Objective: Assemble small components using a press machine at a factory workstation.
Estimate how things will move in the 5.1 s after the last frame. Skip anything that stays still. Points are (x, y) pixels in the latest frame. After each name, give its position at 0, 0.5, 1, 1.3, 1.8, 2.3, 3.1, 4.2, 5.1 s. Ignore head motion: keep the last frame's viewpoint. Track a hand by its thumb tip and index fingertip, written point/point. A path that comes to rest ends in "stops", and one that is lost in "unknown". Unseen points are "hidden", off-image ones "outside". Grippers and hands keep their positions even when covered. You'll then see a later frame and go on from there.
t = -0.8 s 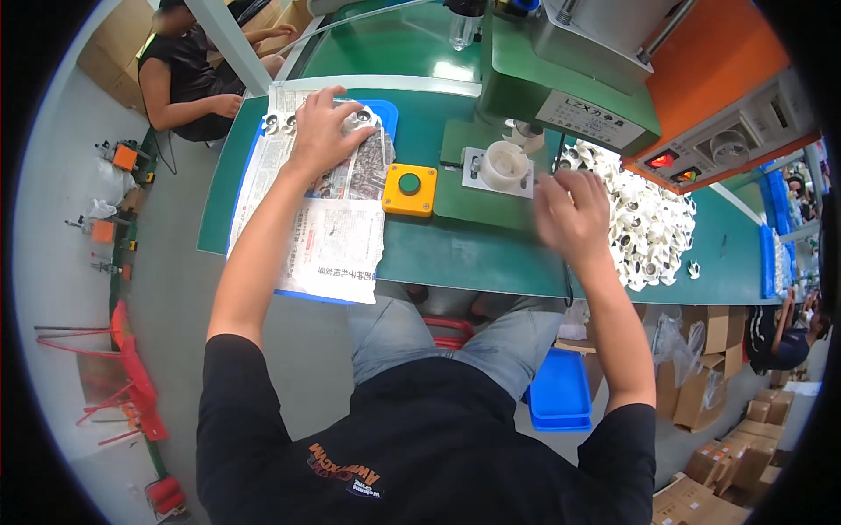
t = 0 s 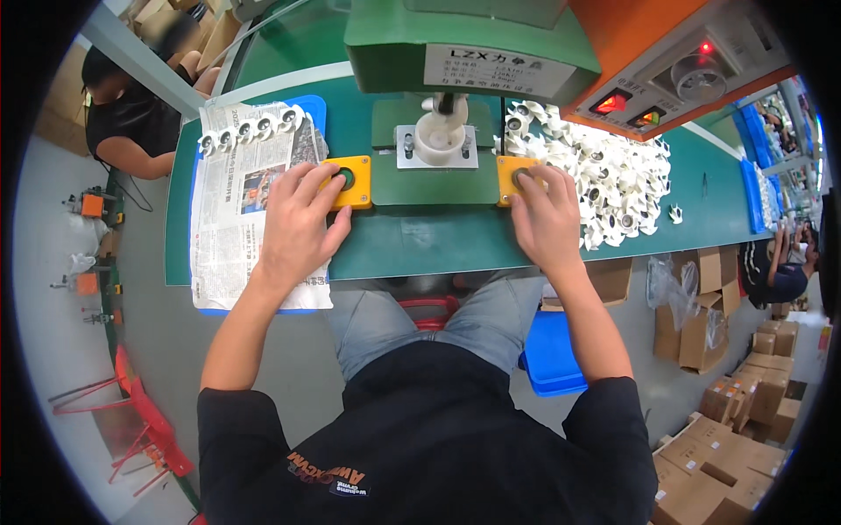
white plastic impeller with metal hub: (440, 131) (440, 131) (454, 99) (481, 114) (317, 129) (323, 106) (312, 113) stops
left hand: (341, 210)/(340, 181) (337, 214)/(331, 182) (284, 222)/(277, 197) (271, 166)/(267, 146) (313, 121)/(310, 100) (309, 125)/(305, 100) (202, 124)/(205, 123) (214, 115)/(207, 115) (263, 102)/(261, 99)
right hand: (517, 198)/(525, 179) (476, 167)/(500, 127) (431, 128)/(468, 83) (459, 119)/(485, 91) (327, 144)/(332, 109) (322, 124)/(338, 92) (335, 123)/(347, 94) (303, 315)/(294, 276) (318, 324)/(308, 294)

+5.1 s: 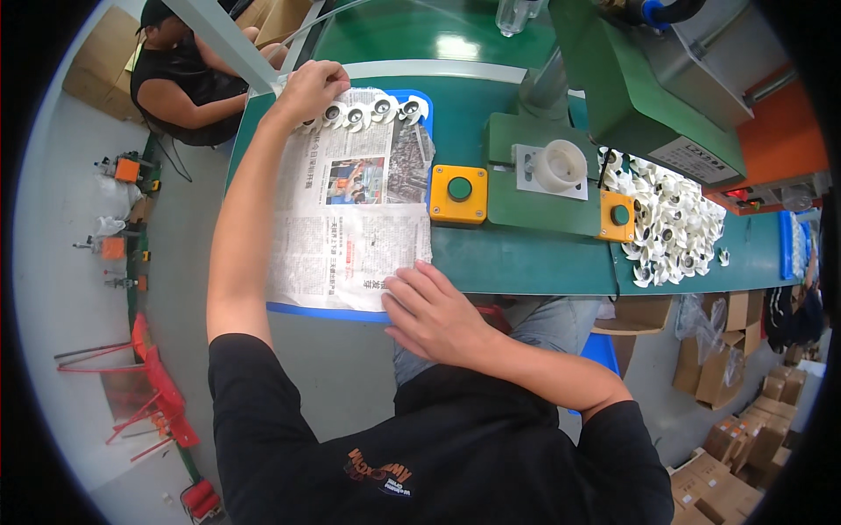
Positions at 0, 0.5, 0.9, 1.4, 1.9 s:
newspaper sheet: (350, 197) (350, 198) (381, 206) stops
left hand: (346, 87)/(342, 83) (355, 127)/(361, 89) (403, 166)/(413, 133) (436, 239)/(448, 209) (524, 276)/(542, 249)
right hand: (395, 331)/(390, 300) (397, 332)/(393, 299) (489, 304)/(497, 279) (619, 263)/(641, 249) (621, 278)/(643, 272)

